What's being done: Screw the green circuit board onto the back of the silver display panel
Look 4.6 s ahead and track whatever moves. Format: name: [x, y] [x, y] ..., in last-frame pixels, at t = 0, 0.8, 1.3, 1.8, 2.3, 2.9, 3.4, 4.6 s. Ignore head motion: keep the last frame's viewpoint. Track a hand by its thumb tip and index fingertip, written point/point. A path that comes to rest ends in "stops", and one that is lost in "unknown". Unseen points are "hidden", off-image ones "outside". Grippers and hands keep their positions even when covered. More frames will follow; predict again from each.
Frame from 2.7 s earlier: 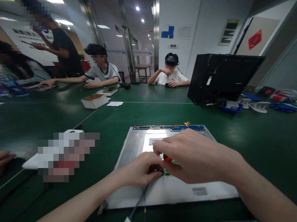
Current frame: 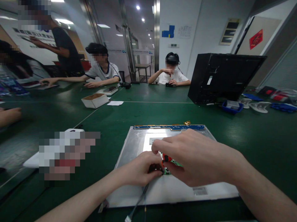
right hand: [166, 165]/[163, 161] [162, 163]/[166, 160] [162, 163]/[166, 160] [163, 163]/[166, 160] [162, 162]/[165, 159] [164, 160]/[163, 157] [166, 163]/[163, 161] [164, 159]/[163, 157]

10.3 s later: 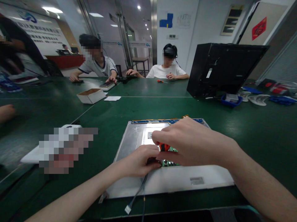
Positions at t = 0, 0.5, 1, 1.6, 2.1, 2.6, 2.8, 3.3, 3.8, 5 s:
orange and black screwdriver: [164, 148] [163, 147] [164, 146] [166, 144] [164, 145] [164, 146] [164, 145] [170, 138] [192, 121] [181, 130]
right hand: [160, 153]/[164, 150] [161, 152]/[162, 149] [161, 152]/[162, 148] [163, 150]/[165, 145] [161, 152]/[162, 147] [160, 153]/[160, 149] [160, 151]/[160, 147] [167, 145]/[167, 140] [192, 123]/[195, 120] [181, 128]/[182, 132]

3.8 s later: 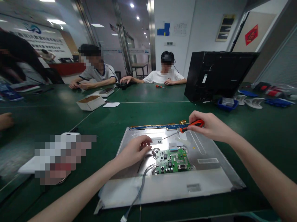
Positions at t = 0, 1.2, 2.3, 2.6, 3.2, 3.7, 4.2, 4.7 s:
orange and black screwdriver: [188, 128] [178, 136] [183, 135] [186, 134] [185, 121] [178, 101] [170, 123] [169, 125]
left hand: [151, 146]/[152, 146] [144, 142]/[147, 139] [166, 143]/[167, 145] [169, 147]/[169, 148] [168, 148]/[169, 151] stops
right hand: [187, 129]/[191, 127] [178, 134]/[179, 137] [184, 131]/[186, 136] [188, 129]/[189, 134] [187, 119]/[188, 121] [175, 107]/[176, 97] [171, 129]/[166, 121] [169, 132]/[165, 125]

